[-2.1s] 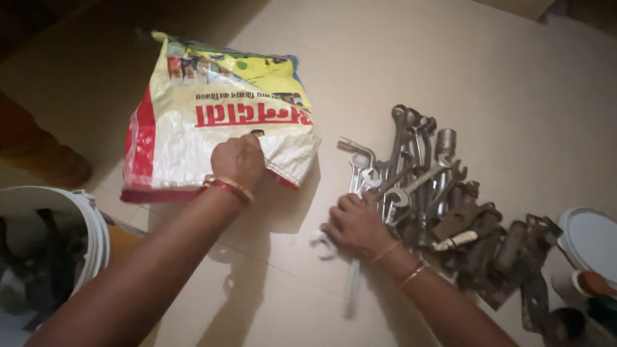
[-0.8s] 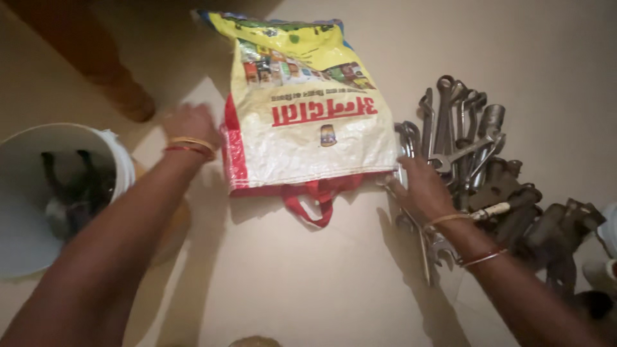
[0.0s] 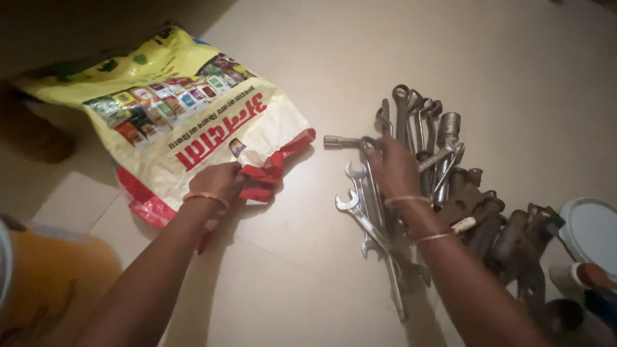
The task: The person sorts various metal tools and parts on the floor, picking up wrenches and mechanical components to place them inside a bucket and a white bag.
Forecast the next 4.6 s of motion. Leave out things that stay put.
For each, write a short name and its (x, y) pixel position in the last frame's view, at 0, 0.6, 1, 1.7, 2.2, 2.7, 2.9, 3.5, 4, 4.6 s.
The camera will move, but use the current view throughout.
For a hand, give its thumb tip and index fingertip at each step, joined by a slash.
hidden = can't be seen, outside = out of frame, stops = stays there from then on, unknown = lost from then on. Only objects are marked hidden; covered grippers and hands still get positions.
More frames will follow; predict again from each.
yellow and white printed bag with red handles: (188, 130) (176, 141) (178, 138) (200, 121) (219, 128) (216, 122) (220, 124) (226, 130) (291, 154) (211, 125)
long L-shaped socket wrench: (382, 222) (391, 222) (397, 226) (499, 192) (425, 201) (461, 183) (463, 195) (428, 230) (335, 210) (246, 190)
left hand: (243, 175)/(241, 176) (225, 165)/(223, 170) (228, 174)/(227, 173) (199, 96)/(210, 106) (277, 117)/(284, 122) (236, 103)/(277, 118) (227, 100)/(267, 115) (270, 102)/(288, 129) (369, 170)/(373, 150) (215, 73)/(236, 93)
right hand: (369, 152)/(377, 147) (326, 160)/(340, 141) (326, 187)/(345, 173) (591, 104)/(589, 134) (496, 140)/(490, 164) (601, 145)/(581, 179) (614, 169)/(598, 202) (546, 189)/(540, 217) (296, 177)/(297, 172) (289, 166)/(297, 161)

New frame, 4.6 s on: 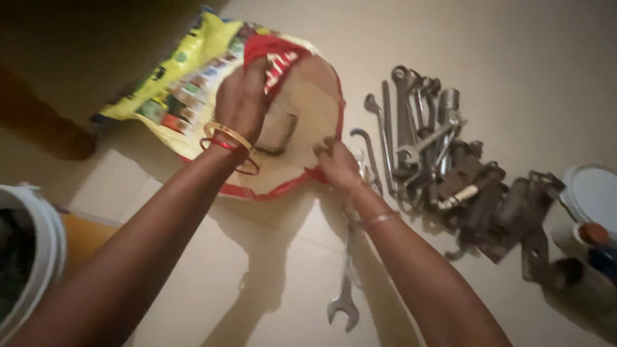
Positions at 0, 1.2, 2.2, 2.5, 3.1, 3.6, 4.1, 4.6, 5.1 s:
yellow and white printed bag with red handles: (241, 111) (248, 125) (273, 127) (263, 129) (253, 129) (257, 130) (247, 124) (241, 125) (240, 126)
medium silver open-end wrench: (429, 141) (429, 141) (429, 141) (429, 141) (429, 141) (438, 145) (403, 155) (377, 173) (377, 173)
left hand: (258, 60)/(271, 77) (341, 164)/(336, 137) (275, 85)/(258, 49) (328, 171)/(342, 148) (300, 94)/(286, 98) (305, 102)/(290, 107) (296, 113)/(296, 111) (296, 112)/(300, 102) (295, 109)/(302, 100)
right hand: (314, 146)/(320, 141) (310, 170)/(317, 142) (304, 222)/(316, 188) (310, 247)/(314, 205) (407, 200)/(420, 184) (404, 177)/(413, 163) (387, 214)/(395, 210) (424, 181)/(433, 178) (424, 214)/(433, 212)

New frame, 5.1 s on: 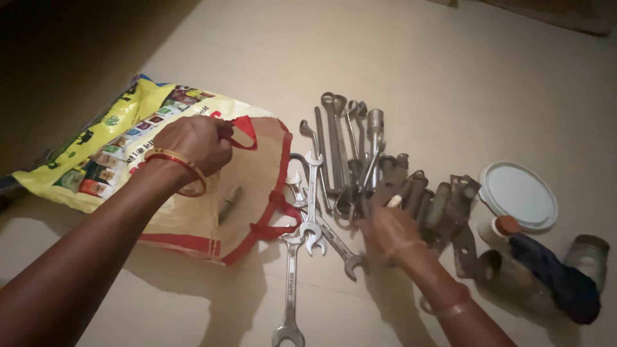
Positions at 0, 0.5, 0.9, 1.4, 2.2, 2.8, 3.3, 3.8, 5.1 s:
yellow and white printed bag with red handles: (169, 166) (168, 161) (169, 163) (188, 166) (172, 162) (168, 157) (172, 162) (167, 167) (182, 169)
steel ring spanner: (342, 143) (346, 139) (348, 140) (408, 170) hidden hidden hidden hidden hidden
left hand: (221, 144)/(231, 134) (216, 150)/(230, 144) (217, 174)/(208, 154) (213, 181)/(223, 143) (223, 192)/(253, 142) (234, 184)/(243, 148) (230, 183)/(245, 146) (217, 182)/(238, 134) (181, 187)/(201, 156)
right hand: (365, 226)/(375, 223) (331, 173)/(342, 170) (342, 185)/(353, 169) (441, 199)/(436, 194) (213, 184)/(208, 176) (216, 198)/(214, 182) (212, 181)/(212, 159) (218, 236)/(221, 221) (342, 201)/(347, 187)

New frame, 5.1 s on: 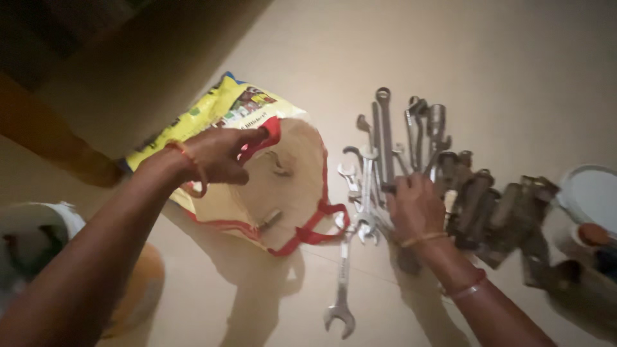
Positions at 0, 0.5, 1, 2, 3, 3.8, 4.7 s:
yellow and white printed bag with red handles: (241, 162) (241, 164) (230, 159) (228, 167) (227, 161) (228, 168) (229, 181)
medium silver open-end wrench: (366, 191) (366, 191) (366, 191) (366, 214) (352, 225) stops
large dark ring spanner: (387, 140) (387, 140) (387, 140) (387, 140) (387, 132) (402, 142) (387, 203)
left hand: (239, 178)/(257, 151) (255, 182)/(277, 149) (272, 184)/(278, 153) (260, 176)/(277, 144) (274, 181)/(274, 157) (262, 179)/(273, 151) (261, 184)/(277, 149)
right hand: (388, 201)/(394, 186) (269, 186)/(277, 171) (288, 201)/(288, 193) (381, 231)/(385, 223) (381, 157)/(391, 164) (416, 168)/(424, 181) (419, 254)/(423, 242)

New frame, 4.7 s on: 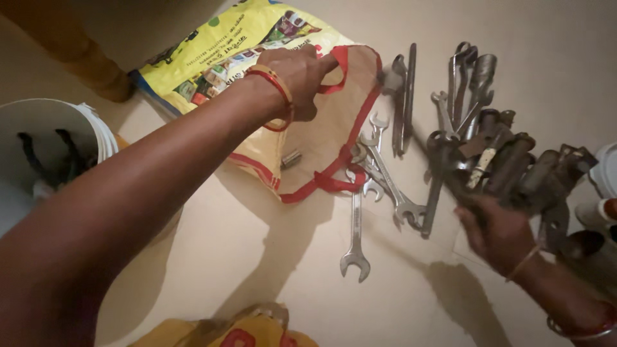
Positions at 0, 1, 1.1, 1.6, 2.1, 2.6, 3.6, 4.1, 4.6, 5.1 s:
yellow and white printed bag with red handles: (265, 96) (275, 75) (266, 69) (259, 84) (275, 72) (270, 81) (265, 83) (282, 81) (266, 72) (276, 73)
dark offset ring spanner: (456, 89) (456, 89) (456, 89) (456, 89) (456, 89) (456, 89) (515, 70) (373, 164) hidden hidden
small silver open-end wrench: (443, 116) (443, 116) (443, 116) (443, 116) (449, 104) (417, 142) stops
left hand: (302, 108)/(326, 69) (314, 124)/(336, 91) (321, 124)/(340, 91) (317, 106)/(344, 88) (325, 108)/(336, 98) (323, 112)/(338, 97) (304, 94)/(305, 78) (297, 87)/(333, 64) (298, 99)/(302, 81) (315, 101)/(321, 91)
right hand: (454, 212)/(460, 201) (275, 109)/(270, 89) (312, 130)/(305, 108) (438, 155)/(451, 152) (442, 108)/(456, 110) (465, 102)/(472, 100) (535, 109)/(505, 109) (406, 188)/(397, 178) (226, 127)/(217, 107) (404, 124)/(405, 120)

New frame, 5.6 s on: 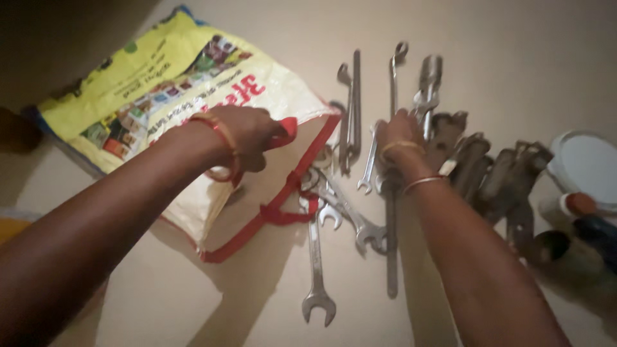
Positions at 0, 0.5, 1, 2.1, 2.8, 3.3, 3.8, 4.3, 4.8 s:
yellow and white printed bag with red handles: (193, 130) (208, 140) (214, 151) (214, 141) (211, 141) (212, 141) (210, 135) (208, 142) (201, 141)
slim silver offset ring spanner: (394, 101) (399, 121) (386, 192) hidden hidden hidden hidden hidden hidden
dark metal rod: (357, 104) (357, 104) (357, 104) (357, 104) (357, 104) (357, 104) (373, 112) (383, 131) (422, 187)
left hand: (254, 162)/(276, 148) (266, 175)/(283, 164) (263, 171)/(278, 155) (276, 175)/(300, 159) (261, 167)/(284, 152) (267, 171)/(293, 149) (255, 167)/(286, 140) (217, 166)/(253, 129) (213, 154)/(251, 122)
right hand: (382, 123)/(398, 120) (397, 141)/(393, 153) (407, 249)/(409, 237) (274, 198)/(277, 181) (194, 197)/(198, 177) (366, 156)/(373, 159) (377, 144)/(383, 147) (394, 161)/(398, 164) (488, 194)/(471, 182)

